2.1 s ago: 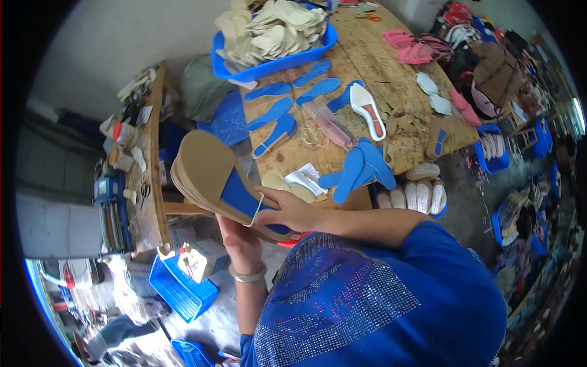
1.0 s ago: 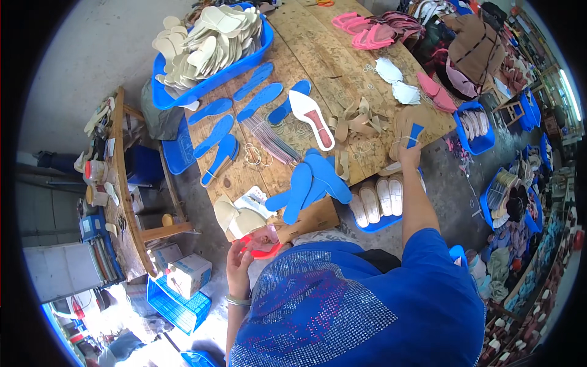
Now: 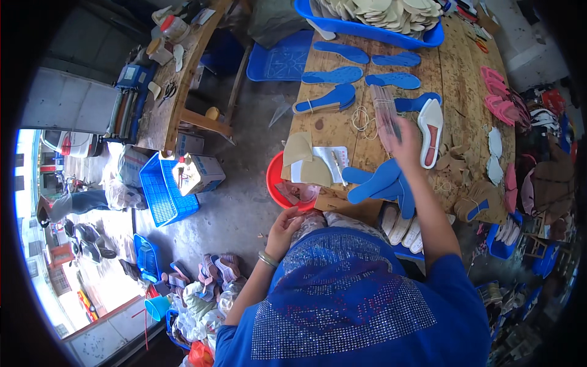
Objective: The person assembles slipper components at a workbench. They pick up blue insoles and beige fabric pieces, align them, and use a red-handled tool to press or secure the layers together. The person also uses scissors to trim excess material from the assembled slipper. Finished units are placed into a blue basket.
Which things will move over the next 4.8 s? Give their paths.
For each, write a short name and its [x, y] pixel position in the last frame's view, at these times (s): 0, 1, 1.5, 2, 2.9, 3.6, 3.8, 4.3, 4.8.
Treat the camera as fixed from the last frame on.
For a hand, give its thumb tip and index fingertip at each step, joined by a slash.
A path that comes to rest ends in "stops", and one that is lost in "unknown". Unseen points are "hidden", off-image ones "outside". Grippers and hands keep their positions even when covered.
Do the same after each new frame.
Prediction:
banded stack of blue insoles: [326, 100] [277, 121] [275, 145] [283, 180] [284, 189] [300, 180] [312, 179] [354, 184] [345, 135]
single blue insole: hidden hidden hidden hidden hidden hidden hidden [376, 192] [410, 172]
left hand: [299, 220]/[297, 209] [250, 175]/[270, 172] [275, 146]/[292, 137] [275, 182]/[287, 171] [275, 187]/[286, 178] [286, 180]/[293, 170] [300, 178]/[307, 170] [355, 195]/[354, 182] [342, 132]/[335, 129]
right hand: [391, 134]/[398, 117] [288, 140]/[281, 117] [311, 193]/[317, 152] [287, 208]/[296, 170] [287, 210]/[296, 172] [292, 204]/[306, 168] [302, 200]/[320, 168] [365, 197]/[389, 182] [407, 181]/[407, 169]

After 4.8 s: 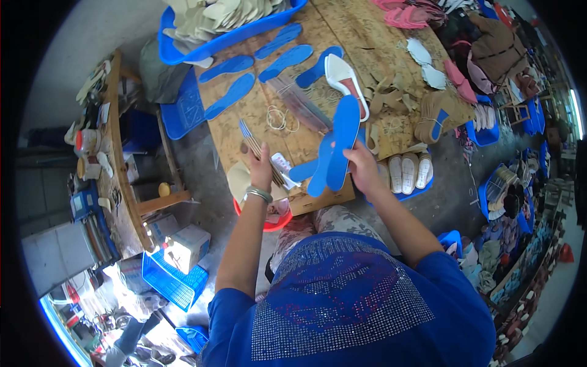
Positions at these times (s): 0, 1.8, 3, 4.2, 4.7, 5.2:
banded stack of blue insoles: [260, 152] [329, 110] stops
single blue insole: [343, 142] [307, 158] [359, 71] [397, 24] [316, 9] [354, 25]
tangle of beige fabric strips: [388, 99] [453, 61] [469, 83] [420, 107] [435, 87] [451, 94]
left hand: [263, 144]/[258, 144] [328, 158]/[329, 145] [386, 95]/[373, 80] [426, 42]/[414, 24] [349, 6]/outside [388, 34]/[379, 18]
right hand: [345, 152]/[339, 140] [489, 16]/[483, 6] [531, 41]/[531, 43] [417, 87]/[416, 72] [454, 87]/[448, 74] [464, 82]/[461, 65]

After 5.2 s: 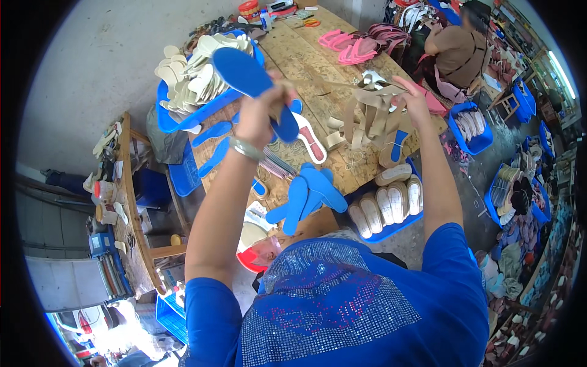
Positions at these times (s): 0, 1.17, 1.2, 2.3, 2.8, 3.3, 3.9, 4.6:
single blue insole: [257, 90] [322, 99] [318, 100] [317, 76] [304, 93] [304, 80] [320, 86] [337, 76]
tangle of beige fabric strips: [369, 112] [350, 144] [345, 148] [355, 90] [359, 104] [360, 89] [354, 111] [343, 134]
left hand: [282, 87]/[279, 75] [341, 113]/[338, 101] [342, 112]/[340, 100] [343, 89]/[344, 88] [323, 107]/[322, 98] [330, 89]/[323, 86] [342, 103]/[339, 97] [343, 104]/[332, 92]
right hand: [402, 94]/[395, 79] [374, 114]/[368, 97] [367, 117]/[362, 100] [368, 52]/[359, 46] [418, 55]/[409, 47] [386, 19]/[371, 15] [414, 30]/[404, 26] [356, 106]/[355, 95]

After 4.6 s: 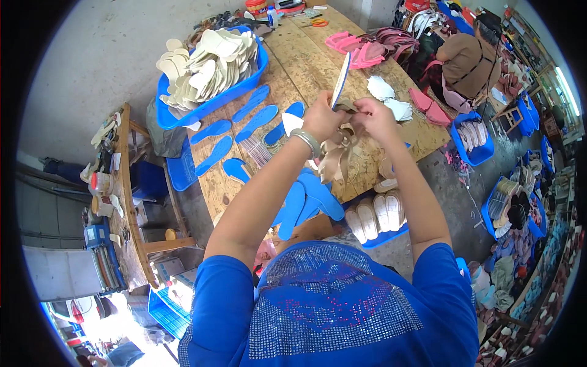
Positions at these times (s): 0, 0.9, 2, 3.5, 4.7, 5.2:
single blue insole: [339, 84] [360, 64] [321, 86] [285, 60] [311, 82] [337, 80]
tangle of beige fabric strips: [342, 145] [366, 117] [368, 149] [355, 137] [340, 130] [354, 135]
left hand: [344, 114]/[334, 100] [352, 92]/[348, 77] [341, 99]/[339, 97] [307, 52]/[301, 64] [332, 100]/[330, 90] [352, 110]/[357, 92]
right hand: [357, 117]/[358, 105] [451, 190]/[448, 188] [385, 94]/[379, 81] [393, 125]/[393, 119] [368, 90]/[362, 87] [355, 88]/[349, 84]

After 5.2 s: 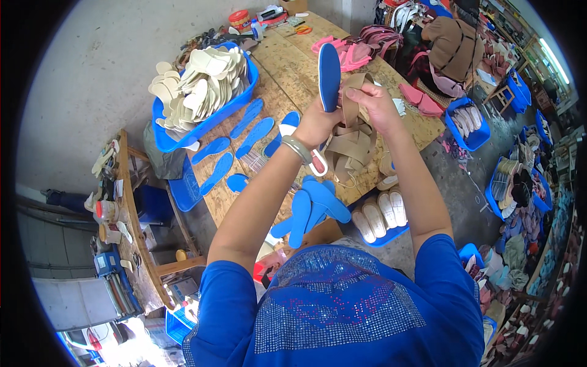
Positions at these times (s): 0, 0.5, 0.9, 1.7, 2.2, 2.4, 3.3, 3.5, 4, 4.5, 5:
single blue insole: [329, 87] [298, 102] [315, 88] [272, 103] [182, 222] [203, 253] [235, 309] [235, 318] [234, 322] [241, 330] [247, 320]
tangle of beige fabric strips: [351, 138] [388, 98] [428, 115] [354, 154] stops
single long beige fabric strip: hidden hidden hidden [299, 128] [284, 214] [306, 242] [318, 295] [317, 303] [326, 308] [328, 308] [327, 298]
left hand: [347, 115]/[349, 97] [296, 123]/[288, 113] [313, 120]/[310, 116] [296, 118]/[297, 102] [182, 216]/[188, 201] [232, 256]/[228, 239] [276, 314]/[268, 305] [271, 324]/[263, 314] [265, 330]/[257, 320] [268, 336]/[260, 327] [264, 329]/[260, 321]
right hand: [348, 92]/[341, 90] [489, 57]/[482, 50] [487, 40]/[477, 32] [301, 147]/[300, 140] [379, 195]/[375, 199] [381, 213]/[371, 216] [365, 284]/[366, 282] [372, 285]/[372, 282] [406, 278]/[404, 273] [421, 251]/[417, 242] [411, 245]/[407, 235]

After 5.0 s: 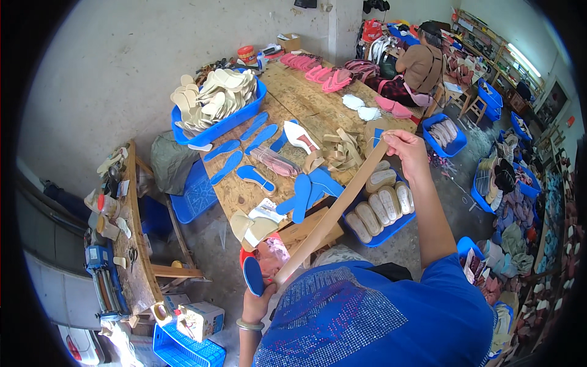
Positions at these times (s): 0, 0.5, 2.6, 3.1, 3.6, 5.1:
single blue insole: [253, 276] [237, 290] [195, 277] [213, 299] [245, 312] [229, 288]
single long beige fabric strip: [336, 211] [350, 206] [278, 215] [285, 218] [301, 223] [253, 266]
left hand: [272, 286]/[268, 278] [228, 270]/[254, 267] [189, 257]/[192, 257] [209, 288]/[212, 292] [242, 299]/[250, 301] [204, 283]/[218, 261]
right hand: [387, 136]/[383, 134] [381, 152]/[376, 151] [356, 175]/[354, 176] [340, 151]/[339, 149] [333, 146]/[328, 145] [256, 248]/[249, 247]

